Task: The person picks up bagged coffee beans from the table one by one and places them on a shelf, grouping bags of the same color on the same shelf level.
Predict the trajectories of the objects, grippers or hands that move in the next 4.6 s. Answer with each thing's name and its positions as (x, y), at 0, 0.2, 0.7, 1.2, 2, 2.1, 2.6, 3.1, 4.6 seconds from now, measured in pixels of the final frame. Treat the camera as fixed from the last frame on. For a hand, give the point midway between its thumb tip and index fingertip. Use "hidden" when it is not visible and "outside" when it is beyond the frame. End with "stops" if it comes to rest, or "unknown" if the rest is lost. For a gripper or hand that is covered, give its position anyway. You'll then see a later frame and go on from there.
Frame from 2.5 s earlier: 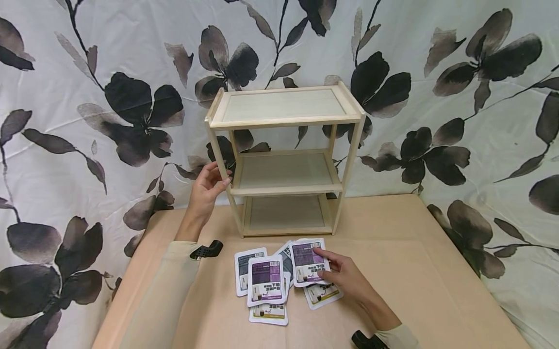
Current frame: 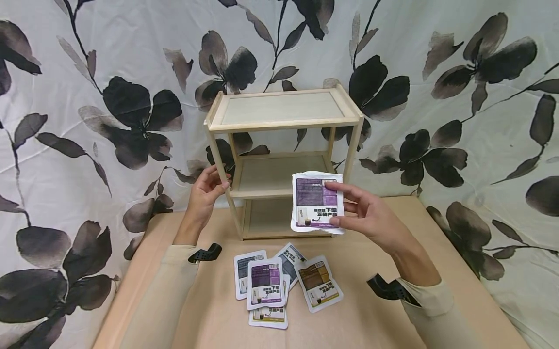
purple and white coffee bag: (317, 203) (318, 197) (319, 187) (323, 167) (330, 128) (330, 123) (330, 103) (328, 95) (313, 106)
right hand: (338, 204) (338, 198) (341, 189) (344, 169) (353, 129) (353, 124) (351, 103) (347, 93) (346, 89)

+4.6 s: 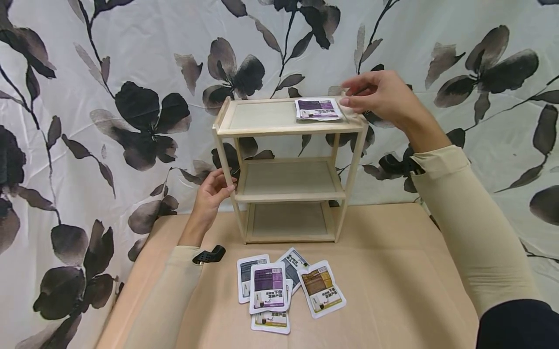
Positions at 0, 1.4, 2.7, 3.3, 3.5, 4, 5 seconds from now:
right hand: (351, 94) (358, 147) (337, 196) (328, 213) (323, 218) (314, 231) (291, 255)

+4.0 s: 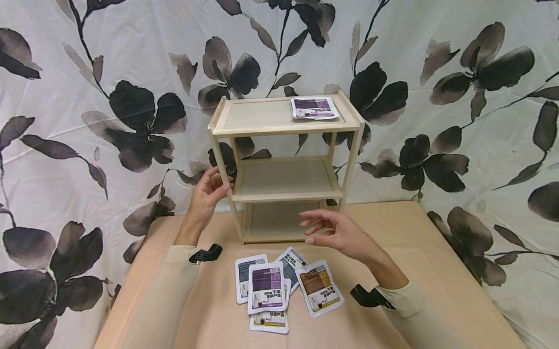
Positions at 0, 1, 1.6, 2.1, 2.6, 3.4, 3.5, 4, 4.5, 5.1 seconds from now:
purple and white coffee bag: (266, 287) (266, 287) (266, 287) (265, 286) (260, 291) (254, 299) (254, 300) (263, 293) (270, 285) (270, 283)
right hand: (311, 230) (288, 254) (283, 268) (283, 269) (279, 279) (268, 293) (269, 292) (277, 289) (282, 284) (282, 279)

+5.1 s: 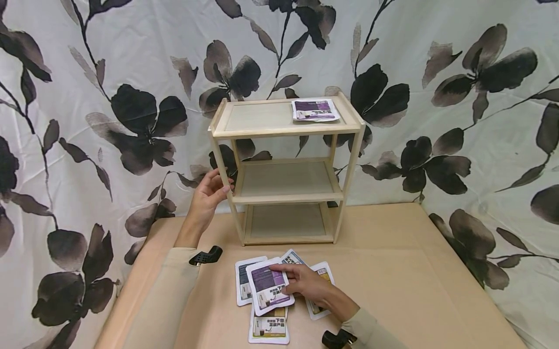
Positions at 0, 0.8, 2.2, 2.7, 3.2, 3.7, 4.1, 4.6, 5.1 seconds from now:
purple and white coffee bag: (270, 285) (273, 278) (275, 249) (272, 237) (271, 224) (269, 205) (267, 184) (267, 164) (272, 137)
right hand: (282, 281) (283, 277) (291, 246) (291, 235) (290, 221) (290, 203) (290, 182) (290, 160) (294, 133)

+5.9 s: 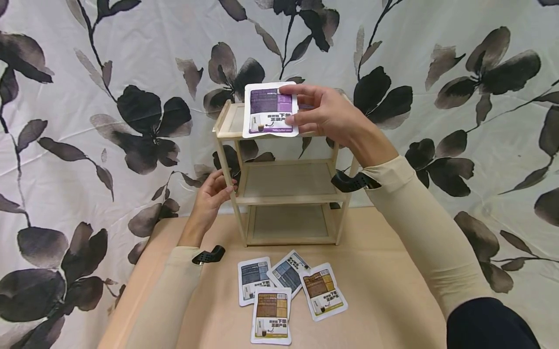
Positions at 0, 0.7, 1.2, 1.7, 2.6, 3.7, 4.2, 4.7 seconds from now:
right hand: (290, 105) (285, 98) (284, 99) (291, 98) (300, 133) (295, 199) (294, 228) (293, 250)

